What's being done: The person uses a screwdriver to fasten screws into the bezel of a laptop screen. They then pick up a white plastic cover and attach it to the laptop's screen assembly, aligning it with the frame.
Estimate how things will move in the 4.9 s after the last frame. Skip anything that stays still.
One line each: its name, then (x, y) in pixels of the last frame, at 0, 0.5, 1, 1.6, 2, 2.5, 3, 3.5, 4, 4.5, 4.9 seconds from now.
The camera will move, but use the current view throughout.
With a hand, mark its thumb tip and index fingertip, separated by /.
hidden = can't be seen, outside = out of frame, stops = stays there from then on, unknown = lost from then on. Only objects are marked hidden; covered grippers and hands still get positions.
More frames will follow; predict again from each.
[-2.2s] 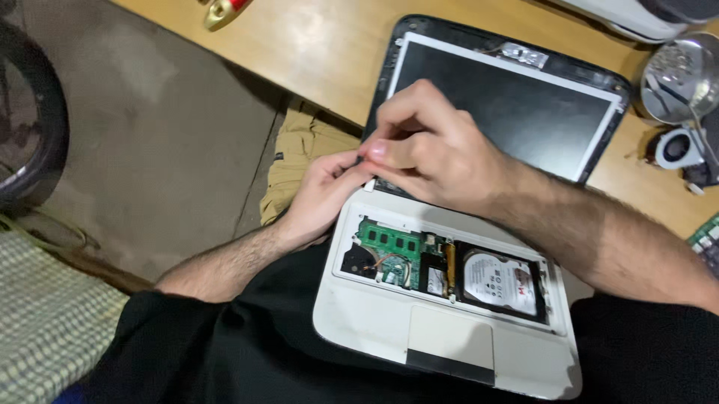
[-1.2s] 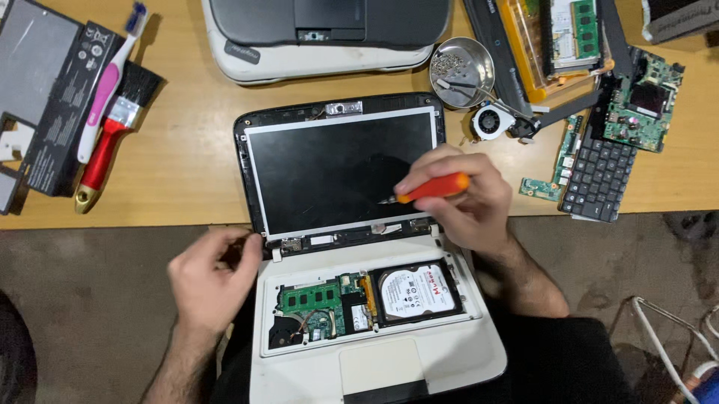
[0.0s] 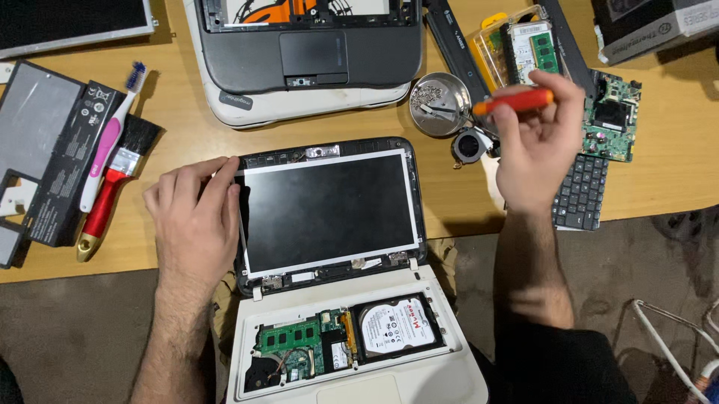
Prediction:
orange and red screwdriver: (503, 104) (489, 87) (490, 96) (243, 138) (238, 145) (240, 147) (241, 146) (241, 145) (243, 146) (236, 153) (234, 157)
left hand: (234, 186)/(235, 160) (213, 188)/(226, 167) (211, 190)/(222, 167) (234, 199)/(200, 165) (232, 197)/(192, 162) (227, 198)/(207, 193) (226, 198)/(206, 194) (227, 197)/(208, 196) (225, 198)/(208, 193) (225, 198)/(208, 199) (223, 198)/(212, 192)
right hand: (503, 105)/(531, 77) (487, 91)/(507, 74) (495, 94)/(523, 70) (245, 137)/(228, 106) (237, 143)/(230, 117) (240, 143)/(231, 122) (241, 144)/(232, 120) (240, 142)/(233, 119) (244, 141)/(233, 120) (237, 148)/(226, 131) (238, 154)/(224, 138)

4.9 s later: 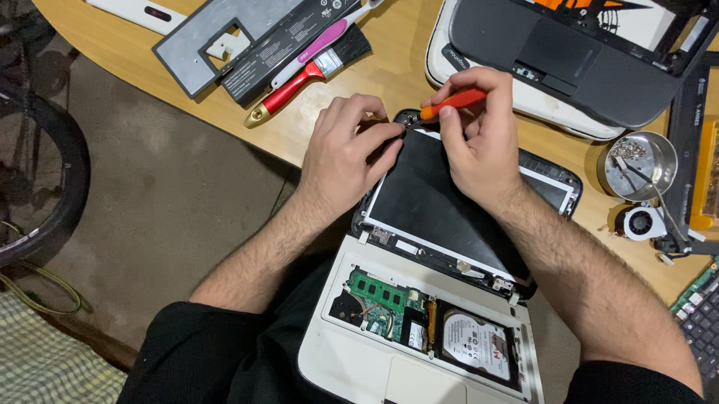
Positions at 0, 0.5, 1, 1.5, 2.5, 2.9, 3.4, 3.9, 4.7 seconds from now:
orange and red screwdriver: (446, 105) (453, 100) (433, 90) (428, 96) (422, 103) (417, 103) (408, 102) (394, 100) (404, 97)
left hand: (399, 137)/(398, 125) (397, 137)/(397, 129) (399, 137)/(392, 138) (397, 138)/(395, 134) (398, 136)/(388, 144) stops
right hand: (450, 105)/(455, 84) (457, 97)/(468, 73) (426, 96)/(452, 59) (425, 103)/(451, 75) (419, 107)/(442, 79) (413, 108)/(430, 79) (384, 119)/(411, 84) (401, 104)/(384, 83) (398, 103)/(406, 79)

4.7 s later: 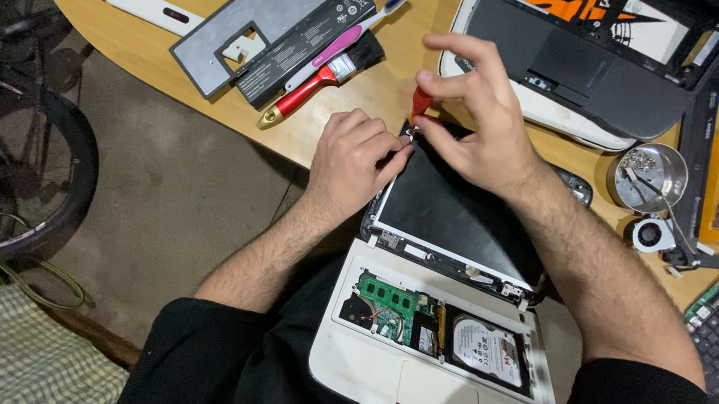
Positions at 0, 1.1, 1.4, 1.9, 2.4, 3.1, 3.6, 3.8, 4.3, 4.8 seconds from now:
orange and red screwdriver: (421, 101) (427, 102) (419, 106) (417, 113) (417, 110) (423, 110) (505, 113) (543, 198) (684, 231) (676, 226)
left hand: (412, 145)/(397, 150) (409, 145)/(400, 149) (410, 144)/(395, 151) (406, 147)/(391, 150) (410, 145)/(396, 151) (412, 147)/(401, 152) (410, 146)/(417, 135) (400, 141)/(408, 137) (416, 139)/(419, 136) (422, 141)/(425, 136)
right hand: (415, 108)/(425, 84) (414, 109)/(437, 91) (409, 107)/(425, 92) (400, 116)/(423, 102) (412, 111)/(422, 100) (407, 122)/(418, 99) (480, 118)/(516, 66) (509, 197)/(554, 155) (666, 219)/(702, 230) (662, 220)/(691, 226)

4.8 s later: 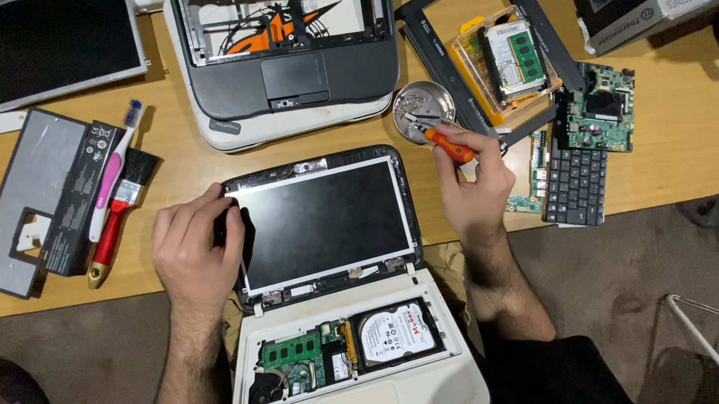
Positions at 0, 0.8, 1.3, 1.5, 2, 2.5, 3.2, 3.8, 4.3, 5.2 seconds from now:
orange and red screwdriver: (445, 144) (450, 112) (442, 115) (450, 113) (483, 110) (472, 81) (469, 78) (478, 85) (472, 85) (466, 87)
left hand: (232, 205)/(230, 200) (233, 205)/(232, 201) (233, 205)/(233, 201) (233, 204)/(233, 202) (232, 205)/(232, 202) (232, 206)/(231, 201) (231, 205)/(231, 200) (277, 183)/(268, 168) (372, 168)/(368, 152) (377, 184)/(369, 164)
right hand: (436, 144)/(450, 138) (447, 117)/(451, 99) (441, 121)/(442, 105) (449, 118)/(452, 103) (483, 115)/(506, 96) (469, 76)/(473, 72) (446, 80)/(447, 80) (457, 88)/(475, 69) (451, 92)/(476, 69) (448, 94)/(472, 73)

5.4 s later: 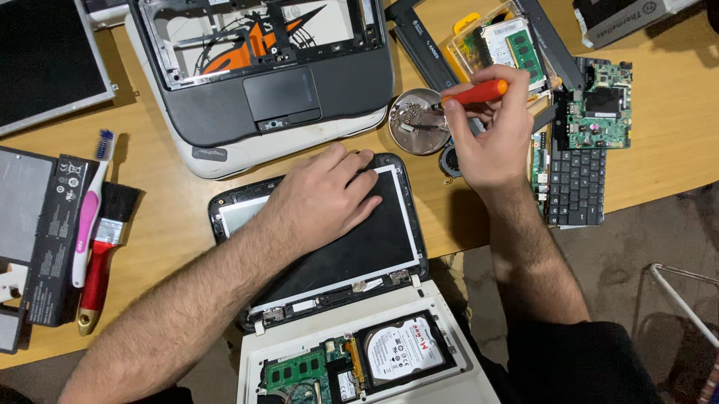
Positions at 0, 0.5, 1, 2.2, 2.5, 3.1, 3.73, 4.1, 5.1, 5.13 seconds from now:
orange and red screwdriver: (470, 95) (474, 96) (481, 93) (461, 101) (455, 104) (493, 152) (462, 205) (460, 210) stops
left hand: (378, 197)/(369, 175) (376, 196)/(368, 176) (376, 193)/(368, 176) (375, 190)/(366, 177) (373, 190)/(365, 175) (382, 211)/(380, 175) (410, 265)/(404, 207) (407, 266)/(404, 212) (408, 253)/(418, 246) (409, 254)/(418, 246)
right hand: (450, 101)/(474, 80) (458, 99)/(476, 79) (464, 94)/(485, 74) (436, 113)/(463, 93) (431, 116)/(459, 96) (466, 155)/(499, 137) (437, 225)/(459, 197) (433, 231)/(459, 200) (427, 231)/(455, 203) (427, 231)/(456, 203)

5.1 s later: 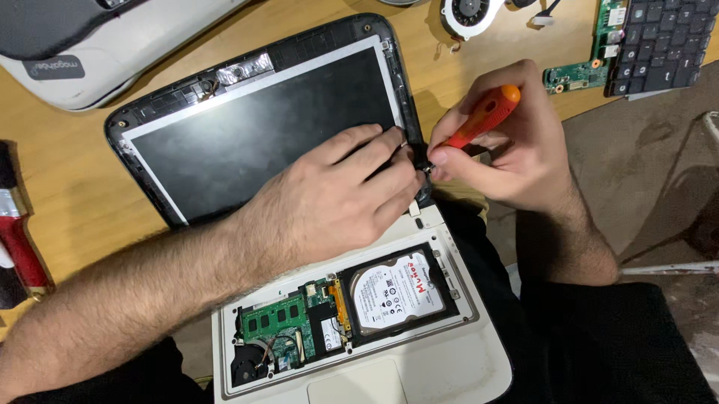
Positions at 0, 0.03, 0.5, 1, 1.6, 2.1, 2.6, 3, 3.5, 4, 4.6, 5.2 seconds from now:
orange and red screwdriver: (475, 125) (475, 125) (505, 133) (494, 152) (475, 190) (455, 209) (459, 210) (448, 205) (454, 208) (458, 206) stops
left hand: (402, 186)/(417, 176) (403, 187)/(416, 175) (404, 197)/(409, 171) (401, 191)/(412, 175) (406, 199)/(407, 178) (404, 195)/(402, 183) (401, 196)/(397, 181) (391, 202)/(390, 202) (389, 201)/(388, 199) (396, 197)/(386, 201) (401, 197)/(394, 188) (394, 197)/(401, 184)
right hand: (430, 155)/(476, 112) (430, 155)/(476, 112) (479, 152)/(510, 116) (468, 168)/(500, 138) (430, 202)/(468, 130) (475, 220)/(448, 198) (445, 203)/(483, 219) (441, 216)/(469, 215) (467, 208)/(478, 183) (443, 187)/(492, 216) (434, 205)/(492, 223) (443, 189)/(490, 222)

